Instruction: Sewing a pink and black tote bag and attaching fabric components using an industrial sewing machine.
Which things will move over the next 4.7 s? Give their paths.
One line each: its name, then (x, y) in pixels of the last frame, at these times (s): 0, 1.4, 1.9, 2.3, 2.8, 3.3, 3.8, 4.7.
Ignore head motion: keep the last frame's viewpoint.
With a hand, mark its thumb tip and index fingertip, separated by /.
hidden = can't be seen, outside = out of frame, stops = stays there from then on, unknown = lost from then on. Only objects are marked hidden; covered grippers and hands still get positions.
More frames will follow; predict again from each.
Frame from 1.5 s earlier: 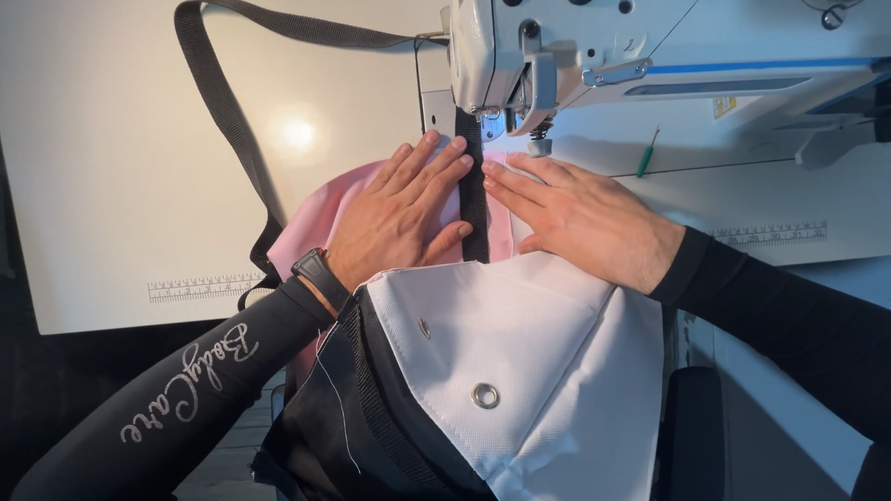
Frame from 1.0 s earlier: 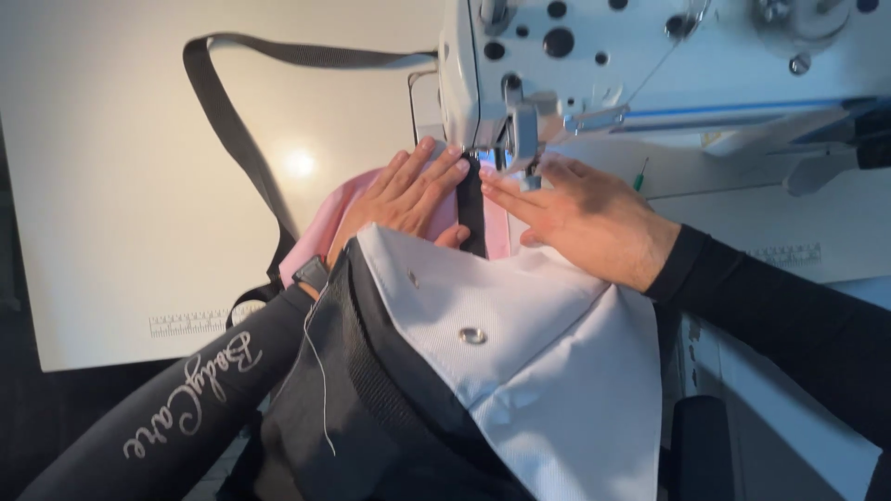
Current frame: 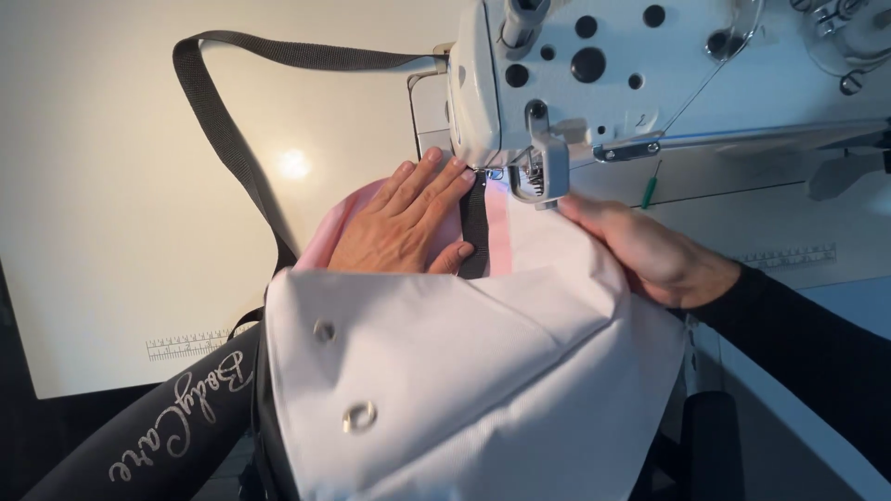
pink, white and black tote bag with strap: (466, 334) (457, 315) (455, 331) (456, 334) (456, 329) (455, 327) stops
left hand: (465, 251)/(463, 176) (460, 244)/(463, 176) (450, 251)/(450, 183) (450, 250)/(456, 178) (447, 249)/(452, 176) (450, 251)/(455, 178) (452, 254)/(456, 179) (448, 255)/(463, 200)
right hand: (553, 218)/(530, 236) (533, 253)/(560, 260) (514, 277)/(517, 232) (515, 275)/(543, 253) (519, 277)/(557, 264) (516, 274)/(532, 245) (520, 274)/(509, 216) (513, 266)/(508, 214)

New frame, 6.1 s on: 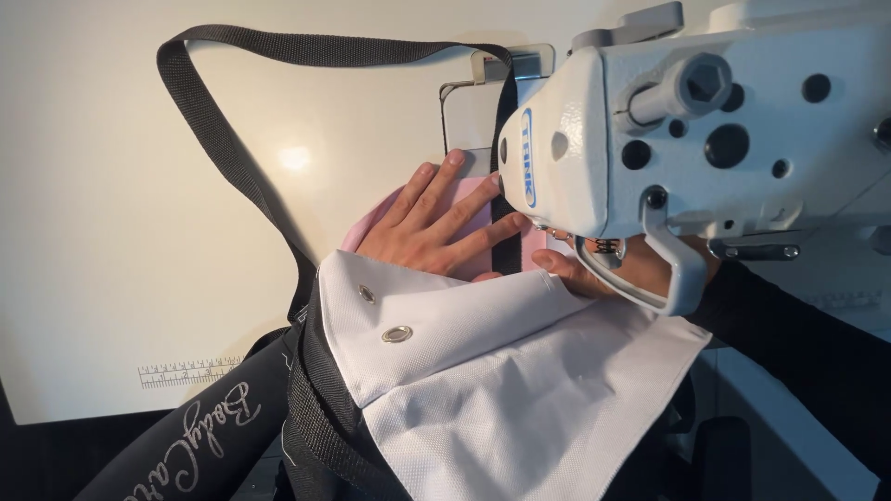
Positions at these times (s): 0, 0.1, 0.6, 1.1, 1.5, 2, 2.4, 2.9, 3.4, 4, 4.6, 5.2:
pink, white and black tote bag with strap: (494, 348) (493, 347) (499, 342) (495, 343) (490, 339) (496, 350) (491, 358) (491, 363) (493, 361) (498, 365) (494, 369) (484, 356)
left hand: (496, 279)/(520, 212) (497, 284)/(517, 212) (502, 310)/(518, 212) (487, 288)/(510, 222) (490, 299)/(515, 219) (504, 321)/(526, 222) (505, 321)/(518, 230) (499, 310)/(516, 228) (504, 307)/(517, 224) (510, 317)/(525, 224) (503, 304)/(525, 222) (498, 303)/(503, 230)
right hand: (547, 270)/(555, 236) (550, 274)/(556, 223) (556, 273)/(550, 212) (559, 278)/(558, 222) (697, 242)/(696, 208) (779, 305)/(806, 274) (785, 307)/(836, 266) (782, 305)/(884, 247) (801, 301)/(854, 239) (803, 299)/(848, 234) (625, 335)/(557, 258) (612, 342)/(572, 250)

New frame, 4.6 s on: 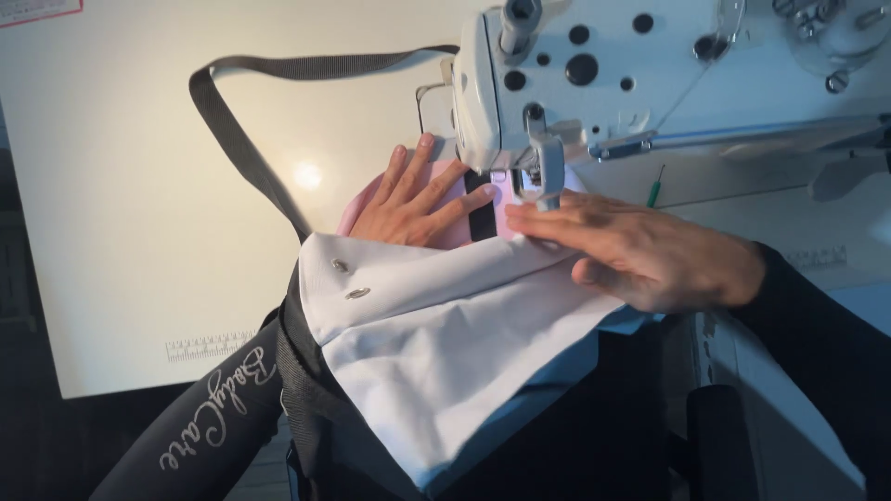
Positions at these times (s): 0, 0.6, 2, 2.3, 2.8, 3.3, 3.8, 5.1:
pink, white and black tote bag with strap: (466, 317) (459, 309) (477, 338) (478, 334) (457, 332) (471, 325) (488, 330) (477, 335)
left hand: (476, 263)/(492, 188) (472, 262)/(473, 197) (257, 366)/(411, 265) (452, 385)/(465, 321) (389, 334)/(368, 264) (354, 296)/(366, 241) (420, 296)/(461, 258) (485, 301)/(483, 258)
right hand: (574, 272)/(519, 215) (566, 282)/(539, 215) (663, 356)/(619, 339) (659, 339)/(671, 325) (601, 347)/(518, 260) (588, 332)/(526, 325) (593, 319)/(538, 302) (566, 277)/(541, 241)

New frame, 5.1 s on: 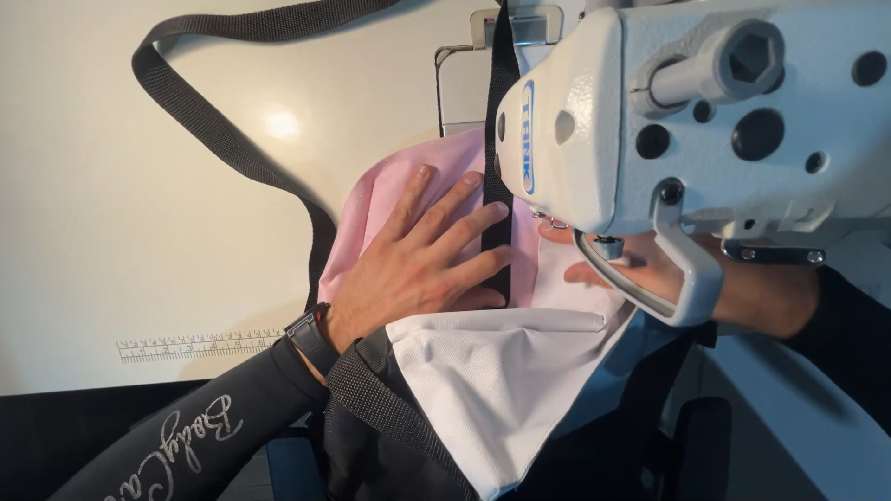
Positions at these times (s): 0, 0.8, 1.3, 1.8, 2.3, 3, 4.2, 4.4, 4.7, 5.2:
pink, white and black tote bag with strap: (480, 334) (487, 338) (478, 336) (479, 326) (480, 329) (477, 326) (486, 334) (484, 340) (481, 346) (477, 360)
left hand: (496, 301)/(499, 256) (477, 298)/(506, 253) (480, 310)/(508, 267) (471, 319)/(505, 267) (460, 300)/(495, 270) (465, 298)/(496, 268) (475, 302)/(498, 277) (474, 309)/(502, 289) (461, 211)/(469, 196) (466, 150)/(453, 125)
right hand: (579, 282)/(555, 239) (623, 306)/(574, 269) (580, 290)/(593, 247) (580, 283)/(569, 227) (587, 274)/(562, 236) (581, 265)/(557, 227) (617, 304)/(631, 284) (574, 355)/(539, 280) (563, 379)/(514, 284) (566, 427)/(510, 302)

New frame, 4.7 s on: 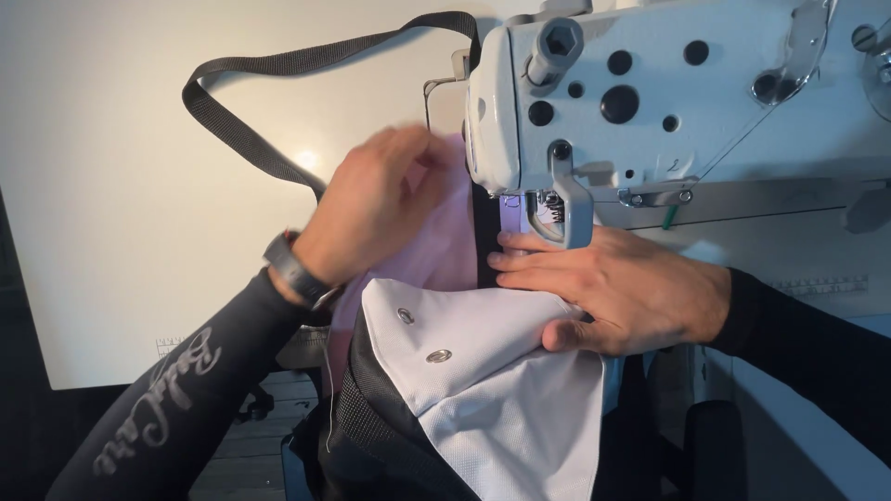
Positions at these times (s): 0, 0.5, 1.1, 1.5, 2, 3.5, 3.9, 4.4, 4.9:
pink, white and black tote bag with strap: (473, 327) (472, 343) (471, 337) (466, 340) (471, 337) (461, 329) (465, 327) (466, 313) (452, 308)
left hand: (448, 203)/(456, 190) (453, 150)/(438, 128) (469, 141)/(458, 123) (461, 149)/(452, 135) (454, 154)/(442, 134) (450, 137)/(452, 119) (456, 129)/(450, 117) (456, 118)/(448, 112) (444, 127)/(443, 115)
right hand: (546, 347)/(505, 270) (554, 394)/(502, 288) (554, 383)/(501, 291) (549, 384)/(501, 301) (557, 382)/(504, 291) (562, 367)/(498, 273) (596, 369)/(563, 328) (573, 350)/(554, 339) (647, 330)/(623, 306)

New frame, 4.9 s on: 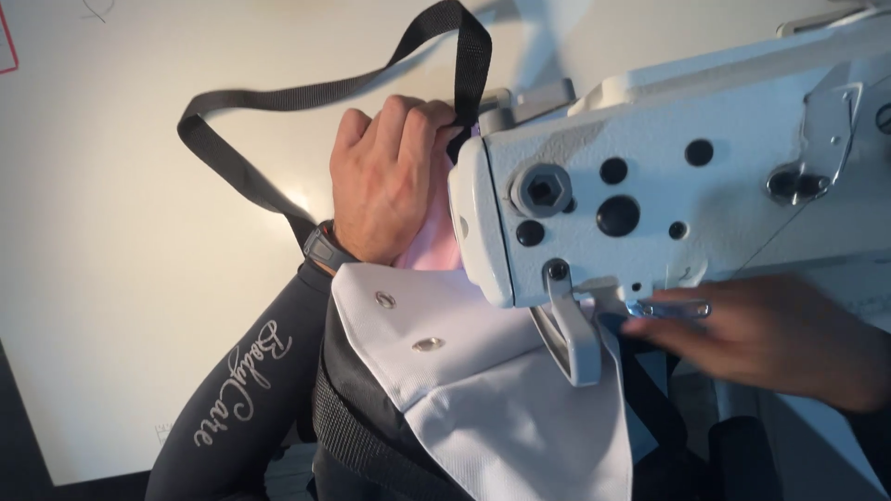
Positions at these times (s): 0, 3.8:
pink, white and black tote bag with strap: (459, 327) (497, 322)
left hand: (447, 127)/(445, 115) (435, 119)/(427, 92)
right hand: (671, 337)/(645, 311) (786, 291)/(840, 210)

